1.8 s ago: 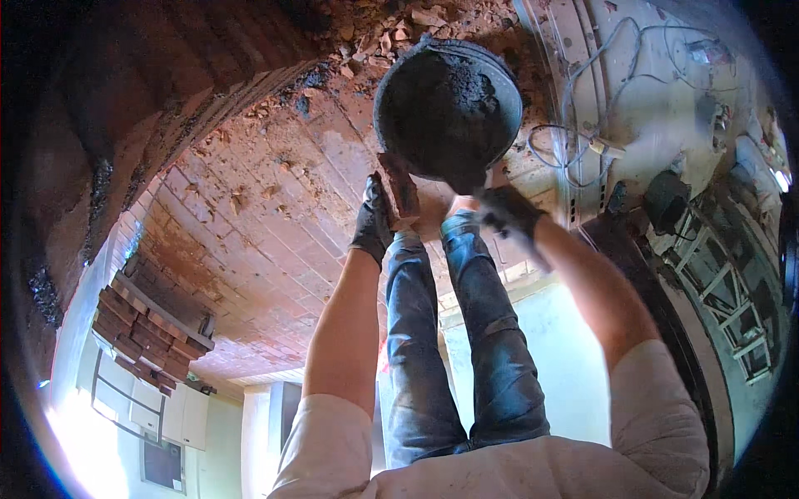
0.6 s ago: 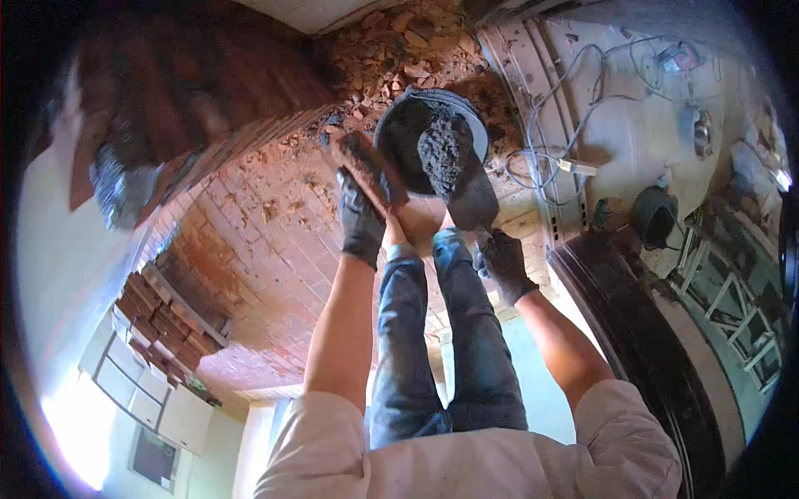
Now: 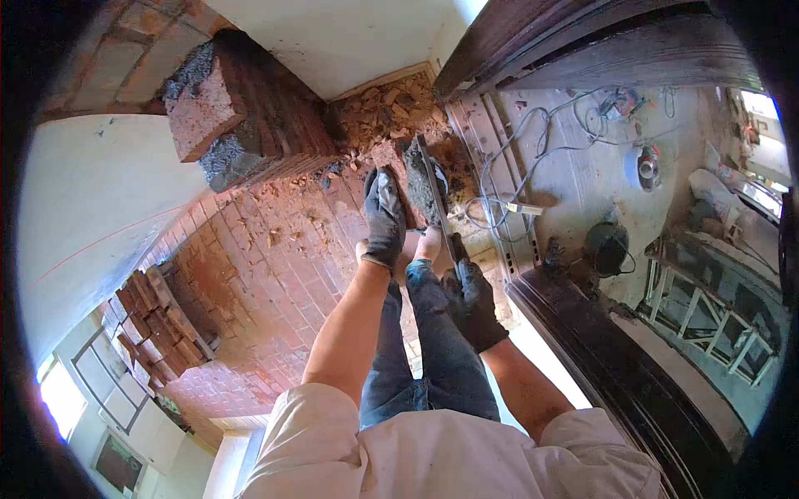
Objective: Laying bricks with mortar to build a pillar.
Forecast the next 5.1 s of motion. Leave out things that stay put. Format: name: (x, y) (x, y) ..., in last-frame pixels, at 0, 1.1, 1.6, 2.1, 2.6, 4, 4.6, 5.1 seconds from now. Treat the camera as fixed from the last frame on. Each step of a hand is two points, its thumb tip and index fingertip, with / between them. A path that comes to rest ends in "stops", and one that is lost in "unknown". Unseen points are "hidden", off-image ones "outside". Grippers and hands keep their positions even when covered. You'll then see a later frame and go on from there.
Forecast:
steel bricklaying trowel: (441, 206) (458, 178) (421, 208) (436, 225) (474, 216) (485, 254) (447, 230) (304, 162)
red clay brick: (392, 175) (397, 225) (373, 184) (331, 165) (360, 210) (260, 180) (244, 161) (246, 160)
left hand: (382, 182)/(383, 173) (379, 214)/(392, 189) (406, 216)/(387, 158) (315, 169)/(324, 142) (339, 184)/(356, 186) (244, 199)/(262, 176) (230, 173)/(243, 159) (261, 156)/(256, 145)
right hand: (451, 278)/(455, 254) (525, 252)/(520, 239) (452, 285)/(457, 272) (483, 279)/(480, 252) (566, 237)/(538, 212) (509, 312)/(507, 284) (482, 297)/(475, 261) (355, 266)/(344, 232)

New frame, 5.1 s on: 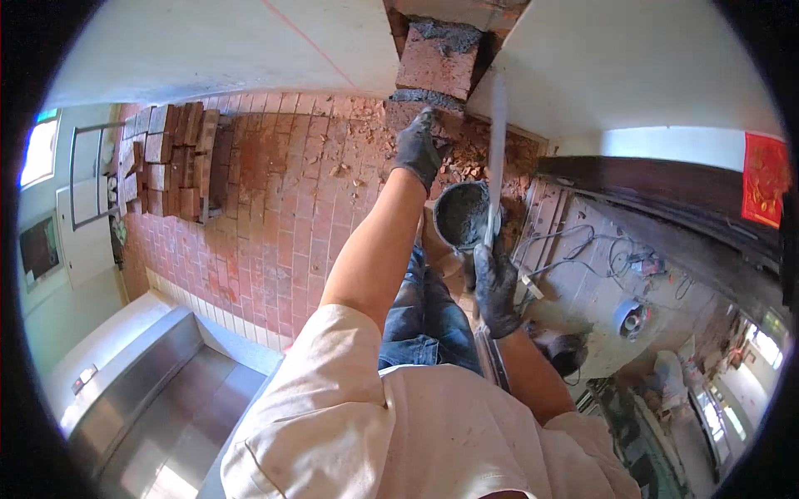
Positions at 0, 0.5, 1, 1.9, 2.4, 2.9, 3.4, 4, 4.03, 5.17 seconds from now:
steel bricklaying trowel: (496, 175) (459, 144) (457, 133) (439, 189) (415, 183) (406, 192) (420, 153) (433, 178) (434, 181) (411, 174)
red clay brick: (423, 120) (422, 116) (421, 116) (441, 113) (425, 118) stops
left hand: (438, 128)/(436, 116) (454, 132)/(451, 119) (443, 127)/(446, 121) (442, 116)/(471, 123) (448, 122)/(478, 128) stops
right hand: (480, 252)/(483, 229) (466, 216)/(459, 205) (457, 206)/(449, 200) (385, 206)/(377, 200) (373, 159)/(382, 160) (373, 144)/(376, 141) (378, 131)/(383, 129) (385, 142)/(398, 145) (388, 146)/(401, 150) (369, 146)/(380, 147)

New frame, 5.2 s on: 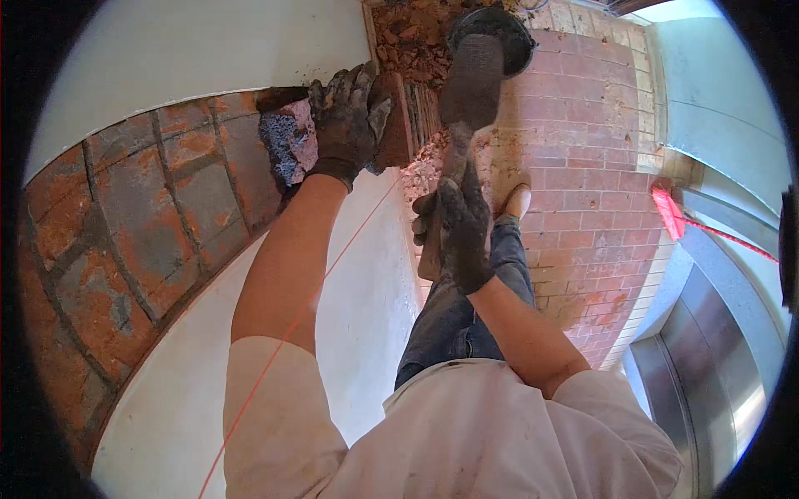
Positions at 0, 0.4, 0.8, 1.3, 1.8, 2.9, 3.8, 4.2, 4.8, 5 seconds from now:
steel bricklaying trowel: (464, 119) (429, 101) (403, 113) (378, 117) (446, 152) (392, 135) (446, 182) (382, 188) (418, 180) (471, 265)
right hand: (446, 181)/(443, 166) (431, 175)/(429, 159) (430, 217)/(432, 170) (418, 194)/(415, 155) (457, 232)/(458, 199) (445, 238)/(444, 209) (524, 207)/(518, 174) (463, 202)/(452, 169) (460, 223)/(454, 203) (503, 286)/(498, 267)

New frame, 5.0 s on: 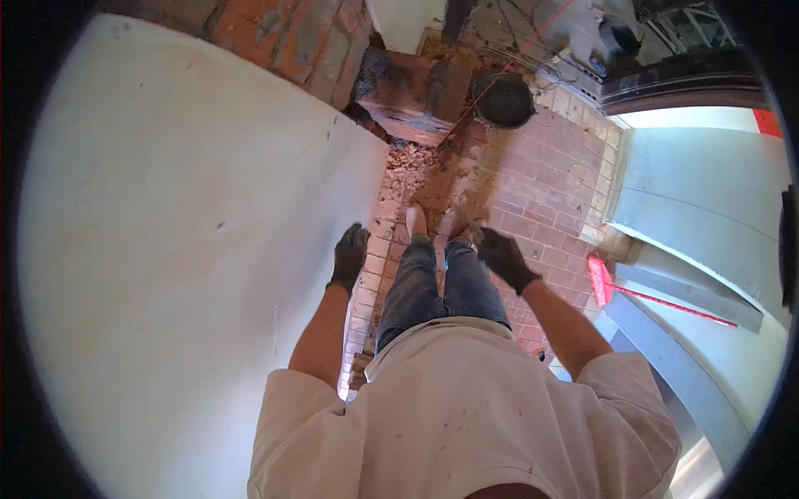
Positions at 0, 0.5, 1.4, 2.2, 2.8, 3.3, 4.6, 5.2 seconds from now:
steel bricklaying trowel: (459, 225) (504, 201) (481, 110) (468, 91) (541, 117) (495, 67) (398, 59) (403, 78)
left hand: (364, 239)/(363, 231) (440, 105)/(440, 88) (445, 101)/(456, 76) (441, 106)/(442, 74) (437, 116)/(417, 81) (402, 136)/(367, 139) (402, 114)/(386, 115) (405, 110)/(391, 112)
right hand: (482, 246)/(479, 233) (502, 253)/(504, 239) (478, 144)/(474, 135) (460, 152)/(465, 142) (560, 183)/(556, 168) (543, 79)/(538, 86) (472, 54)/(471, 59) (454, 55)/(459, 56)

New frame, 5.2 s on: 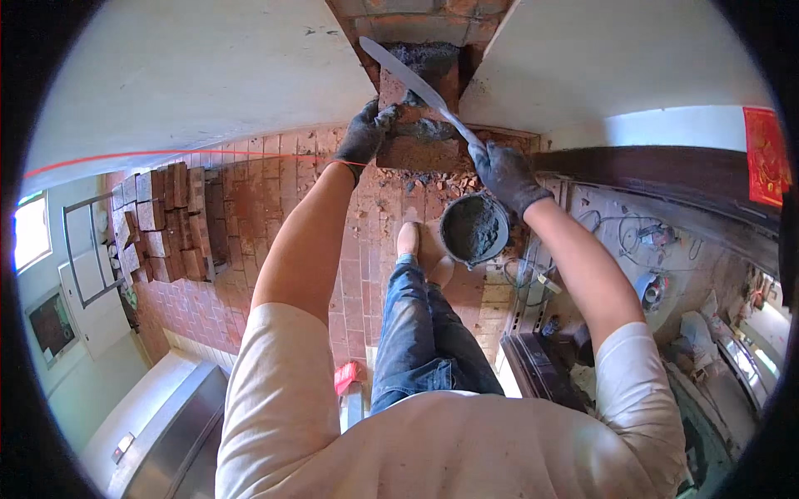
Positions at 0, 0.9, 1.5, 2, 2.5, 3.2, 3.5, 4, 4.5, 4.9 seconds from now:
steel bricklaying trowel: (428, 96) (467, 171) (460, 171) (471, 187) (474, 190) (445, 177) (439, 179) (488, 216) (513, 138) (496, 187)
left hand: (394, 111)/(394, 99) (422, 167)/(437, 170) (422, 159)/(437, 168) (426, 157)/(441, 162) (431, 154)/(441, 163) (423, 159)/(436, 169) (419, 159)/(432, 164) (405, 154)/(422, 156) (405, 158)/(424, 161) (368, 243)/(377, 246)
right hand: (476, 148)/(483, 156) (476, 251)/(465, 268) (495, 267)/(498, 258) (501, 275)/(506, 272) (497, 272)/(496, 270) (471, 264)/(475, 258) (459, 265)/(461, 259) (484, 269)/(464, 271) (505, 169)/(476, 180) (495, 245)/(469, 240)

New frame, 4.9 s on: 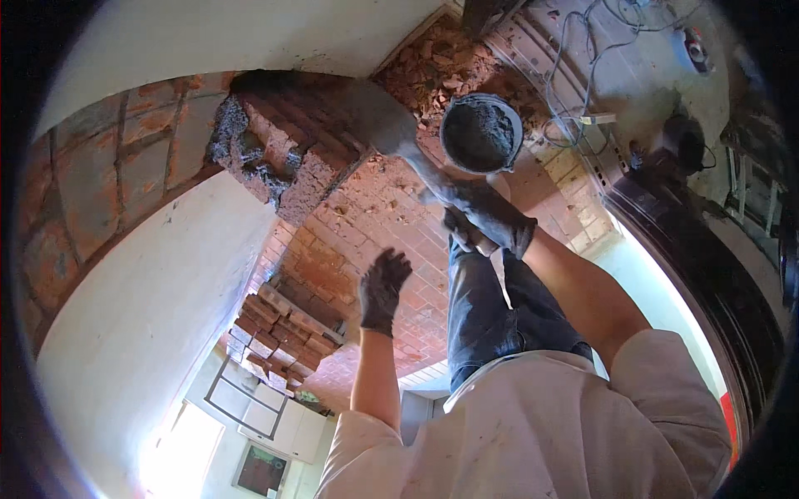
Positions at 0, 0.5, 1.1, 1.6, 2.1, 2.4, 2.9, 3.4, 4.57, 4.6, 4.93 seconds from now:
steel bricklaying trowel: (393, 135) (385, 143) (442, 164) (497, 150) (503, 153) (499, 134) (489, 159) (515, 162) (481, 181) (486, 179) (482, 174)
black mortar bucket: (481, 133) (481, 133) (481, 133) (481, 133) (481, 133) (478, 135) (482, 144) stops
left hand: (374, 262)/(390, 251) (394, 288)/(403, 285) (424, 272)/(424, 269) (466, 248)/(460, 240) (445, 142)/(444, 134) (445, 142)/(447, 140) (451, 135)/(441, 121) (447, 142)/(445, 134) (442, 158)/(443, 154) stops
right hand: (445, 190)/(426, 202) (430, 193)/(430, 209) (499, 231)/(491, 231) (517, 187)/(517, 190) (525, 165)/(533, 176) (512, 127)/(513, 125) (515, 144)/(518, 142) (534, 164)/(538, 165) (478, 193)/(481, 205) (489, 193)/(496, 206) (490, 182)/(501, 201)

